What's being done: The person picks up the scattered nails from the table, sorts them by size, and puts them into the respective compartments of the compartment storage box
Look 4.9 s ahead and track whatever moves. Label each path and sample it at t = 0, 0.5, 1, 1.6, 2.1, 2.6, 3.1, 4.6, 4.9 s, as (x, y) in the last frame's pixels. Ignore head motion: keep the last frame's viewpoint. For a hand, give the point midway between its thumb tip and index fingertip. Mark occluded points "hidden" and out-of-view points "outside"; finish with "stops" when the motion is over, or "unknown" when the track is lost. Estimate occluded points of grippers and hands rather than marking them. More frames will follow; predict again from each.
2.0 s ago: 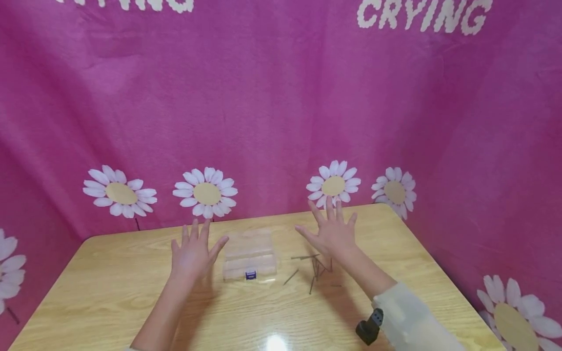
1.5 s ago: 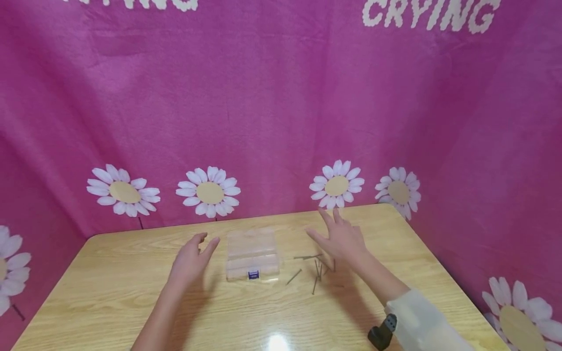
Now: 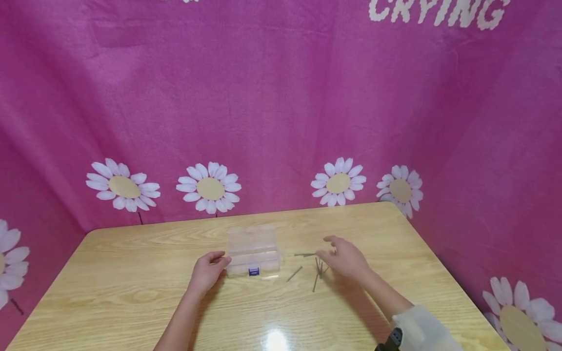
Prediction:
right hand: (322, 241) (328, 241) (331, 243) (333, 246) (336, 251) (335, 255) (337, 258) (316, 247) (308, 246)

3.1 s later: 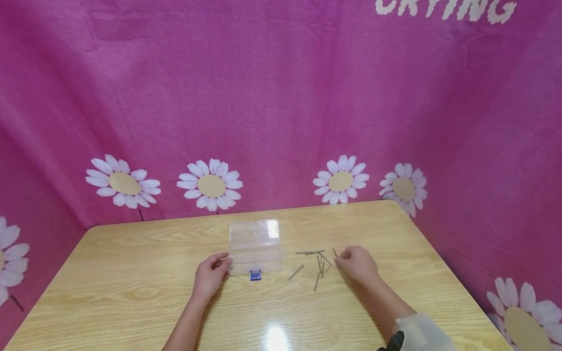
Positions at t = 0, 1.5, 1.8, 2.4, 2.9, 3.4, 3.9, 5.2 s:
thin metal nail: (335, 254) hidden hidden hidden (274, 246) (262, 246) (252, 247) (242, 253)
right hand: (339, 257) (318, 246) (310, 245) (296, 245) (283, 244) (271, 243) (261, 245) (250, 250)

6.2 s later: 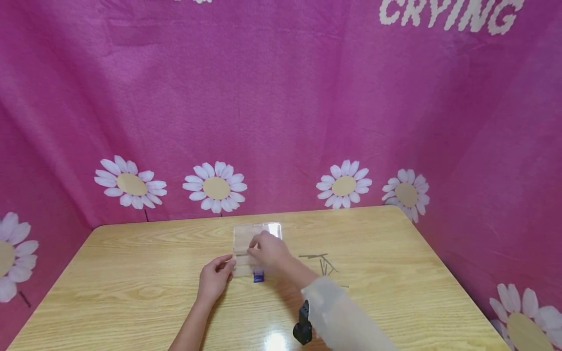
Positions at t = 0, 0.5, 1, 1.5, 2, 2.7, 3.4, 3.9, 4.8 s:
right hand: (255, 246) (263, 247) (272, 247) (282, 245) (297, 243) (317, 247) (331, 255) stops

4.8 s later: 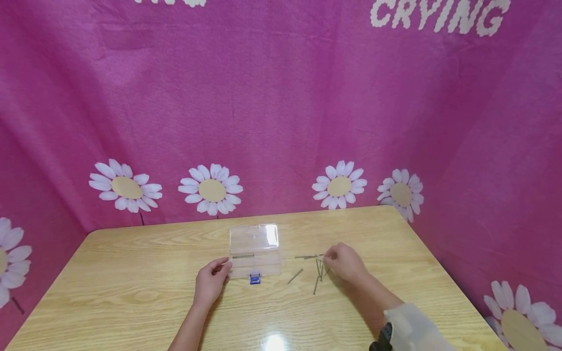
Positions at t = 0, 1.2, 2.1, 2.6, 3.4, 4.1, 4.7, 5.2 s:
thin metal nail: (324, 257) (288, 250) (265, 250) (257, 252) (245, 254) (238, 258) stops
right hand: (326, 255) (297, 249) (273, 249) (266, 250) (255, 252) (247, 254) stops

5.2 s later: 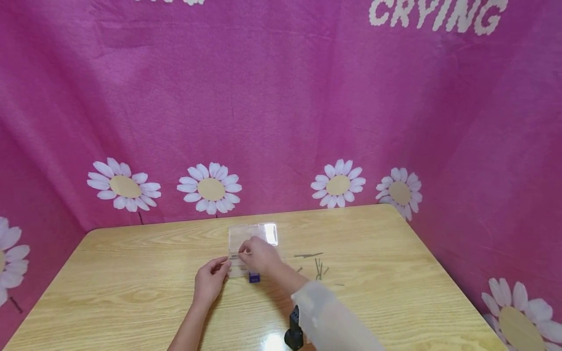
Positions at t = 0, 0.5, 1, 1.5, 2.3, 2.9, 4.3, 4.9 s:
thin metal nail: (313, 254) (313, 254) (313, 254) (313, 254) (313, 254) (313, 254) (304, 247) (306, 241)
right hand: (245, 251) (255, 250) (267, 246) (281, 244) (304, 245) (316, 249) (317, 252) (312, 246)

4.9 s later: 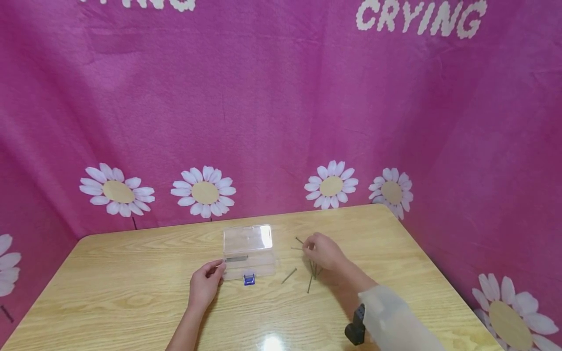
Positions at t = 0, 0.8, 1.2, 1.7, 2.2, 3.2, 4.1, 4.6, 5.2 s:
thin metal nail: (299, 249) (285, 247) (279, 248) (272, 250) (264, 250) (249, 252) (235, 257) stops
right hand: (306, 247) (293, 245) (288, 246) (281, 246) (273, 248) (259, 250) (245, 253) stops

